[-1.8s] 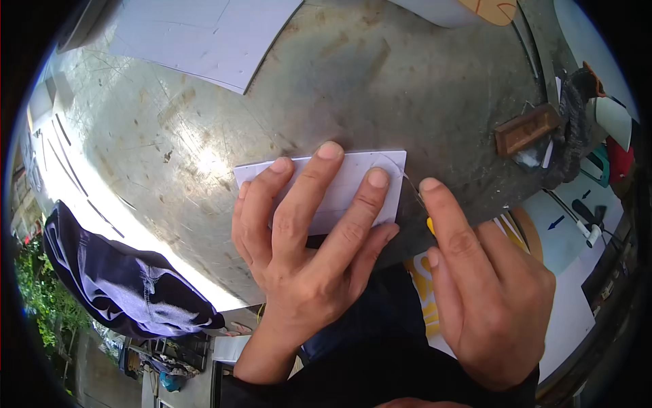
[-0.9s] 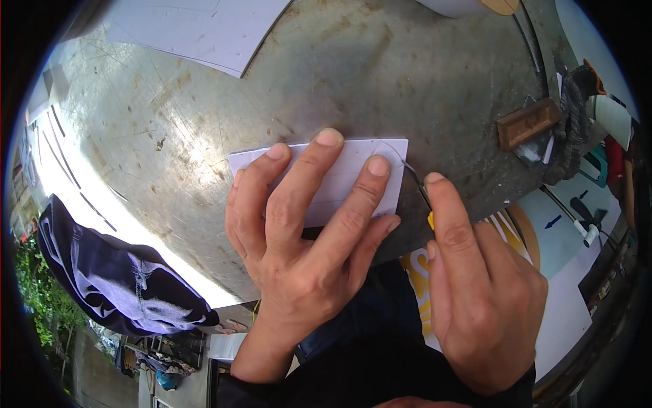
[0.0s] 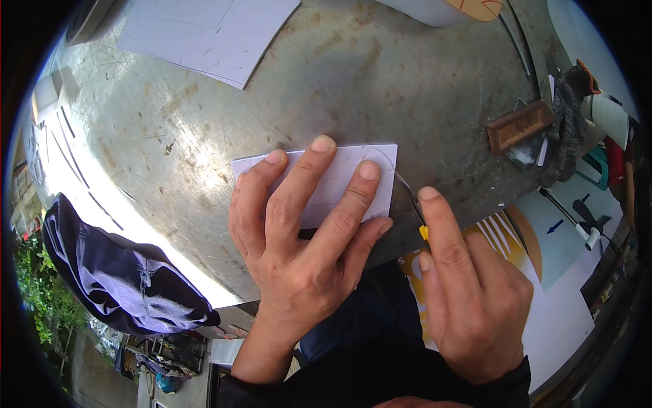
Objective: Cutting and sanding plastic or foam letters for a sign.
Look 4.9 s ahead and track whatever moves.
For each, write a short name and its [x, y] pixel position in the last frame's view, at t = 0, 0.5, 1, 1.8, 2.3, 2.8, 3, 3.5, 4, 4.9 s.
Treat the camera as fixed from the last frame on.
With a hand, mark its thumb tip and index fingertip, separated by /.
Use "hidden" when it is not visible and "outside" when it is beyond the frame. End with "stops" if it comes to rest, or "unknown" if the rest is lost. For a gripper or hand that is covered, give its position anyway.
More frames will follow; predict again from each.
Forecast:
yellow and black utility knife: [425, 233] [425, 216] [428, 212] [425, 210] [424, 199] [423, 201] [412, 206] [423, 209] [416, 229] [452, 206]
right hand: [442, 267]/[434, 200] [449, 246]/[434, 180] [452, 242]/[434, 178] [446, 236]/[425, 167] [449, 242]/[426, 163] [433, 243]/[431, 150] [430, 242]/[417, 179] [430, 241]/[426, 175] [422, 256]/[426, 188] [467, 228]/[449, 168]

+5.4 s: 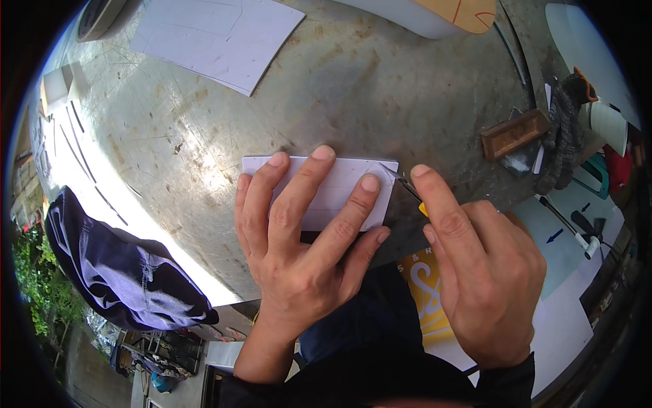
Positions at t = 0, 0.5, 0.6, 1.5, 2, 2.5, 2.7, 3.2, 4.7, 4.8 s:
yellow and black utility knife: [425, 209] [424, 209] [426, 210] [422, 209] [419, 211] [422, 204] [418, 210] [421, 207] [405, 198] [406, 198]
right hand: [447, 234]/[430, 177] [443, 235]/[425, 182] [443, 236]/[426, 185] [438, 235]/[422, 182] [440, 232]/[426, 179] [442, 228]/[427, 175] [441, 230]/[427, 176] [440, 228]/[428, 176] [422, 238]/[412, 180] [423, 239]/[413, 180]

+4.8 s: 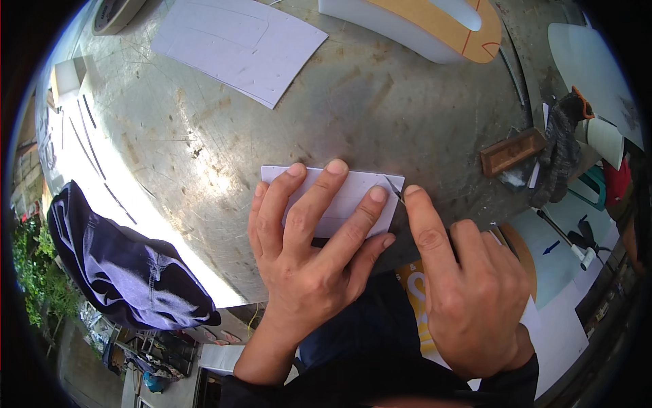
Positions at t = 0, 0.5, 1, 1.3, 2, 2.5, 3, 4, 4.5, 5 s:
white foam board piece: [331, 202] [331, 202] [331, 202] [329, 203] [339, 198] hidden hidden hidden hidden outside
yellow and black utility knife: [409, 209] [417, 229] [424, 249] [465, 302] [471, 340] hidden hidden hidden [584, 374] [415, 160]
left hand: [374, 241]/[372, 199] [373, 237]/[373, 195] [375, 232]/[376, 190] [374, 226]/[373, 172] [367, 212]/[332, 168] unknown

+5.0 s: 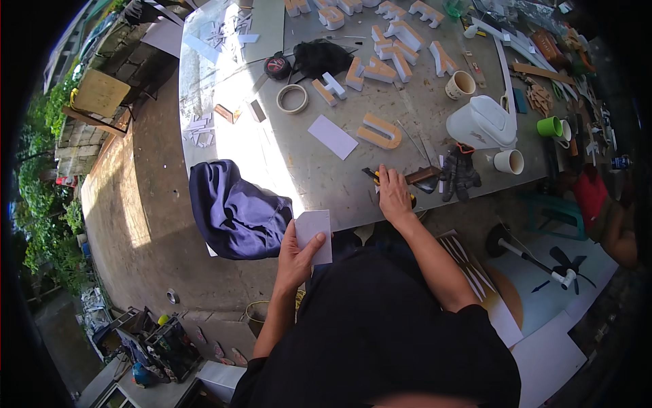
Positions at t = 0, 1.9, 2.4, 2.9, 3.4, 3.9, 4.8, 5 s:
white foam board piece: [314, 236] [331, 188] [327, 180] [337, 171] [328, 100] hidden [509, 179] [426, 186]
yellow and black utility knife: [385, 184] [403, 191] stops
dark sanding pad: [426, 184] hidden [434, 169] [453, 156] [460, 162] [459, 168] [456, 177] [459, 180]
left hand: [322, 233]/[314, 218] [343, 190]/[334, 165] [338, 180]/[327, 154] [318, 148]/[355, 153] [315, 359]/[369, 21] unknown
right hand: [380, 188]/[383, 167] [398, 176]/[417, 163] [426, 171]/[430, 163] [451, 143]/[448, 136] [455, 153]/[460, 143] [454, 165]/[461, 157] [447, 172]/[455, 165] [457, 171]/[461, 167]

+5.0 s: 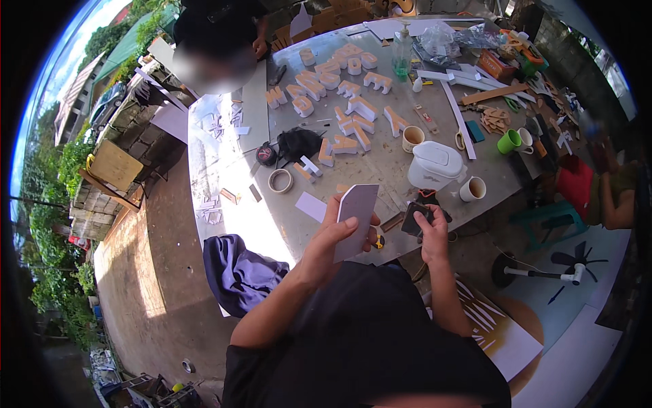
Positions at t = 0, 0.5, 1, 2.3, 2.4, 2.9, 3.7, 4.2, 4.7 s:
white foam board piece: [356, 221] [361, 227] [355, 233] [358, 228] [347, 226] [351, 227] [338, 236] [337, 227] [345, 221]
dark sanding pad: [418, 219] [419, 199] [366, 214] [374, 185] [399, 184] [378, 214] [347, 210] [396, 170] [396, 182]
left hand: [357, 216]/[362, 196] [376, 254]/[362, 213] [368, 245]/[365, 202] [361, 255]/[359, 206] [358, 258]/[356, 209] [361, 264]/[359, 206] [351, 255]/[351, 215] [340, 231]/[351, 202] [342, 227]/[356, 203]
right hand: [416, 212]/[420, 208] [425, 192]/[429, 187] [383, 220]/[359, 199] [385, 199]/[369, 181] [401, 187]/[388, 171] [393, 210]/[366, 192] [360, 216]/[336, 198] [401, 173]/[391, 144] [404, 181]/[396, 162]

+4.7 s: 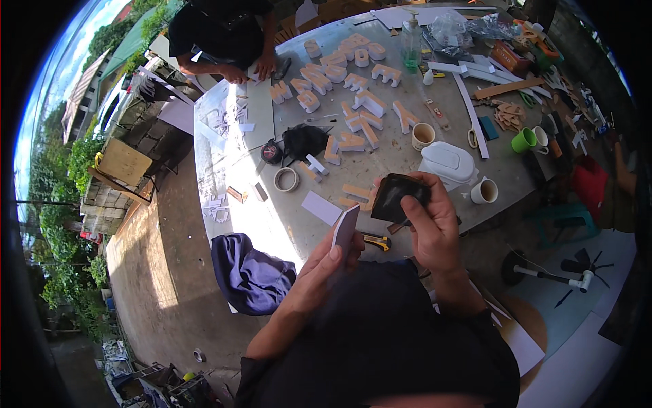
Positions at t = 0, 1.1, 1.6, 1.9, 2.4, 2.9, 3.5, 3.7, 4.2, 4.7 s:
white foam board piece: [343, 239] [336, 212] [349, 227] [346, 249] [338, 248] [342, 239] [341, 236] [335, 236] [342, 246] [332, 260]
dark sanding pad: [398, 200] [368, 232] [386, 199] [358, 220] [349, 220] [344, 217] [347, 201] [406, 166] [363, 214] [337, 224]
left hand: [338, 249]/[357, 217] [351, 238]/[337, 180] [361, 259]/[353, 196] [359, 261]/[364, 211] [355, 256]/[363, 225] [349, 254]/[360, 233] [346, 264]/[357, 225] [336, 268]/[356, 199] [349, 281]/[364, 226] [343, 278]/[359, 244]
right hand: [406, 199]/[399, 178] [381, 235]/[368, 211] [401, 210]/[385, 178] [368, 235]/[338, 221] [363, 239]/[334, 228] [359, 232]/[331, 223] [367, 209]/[345, 191] [413, 177]/[399, 149] [383, 228]/[349, 209] [348, 254]/[321, 243]

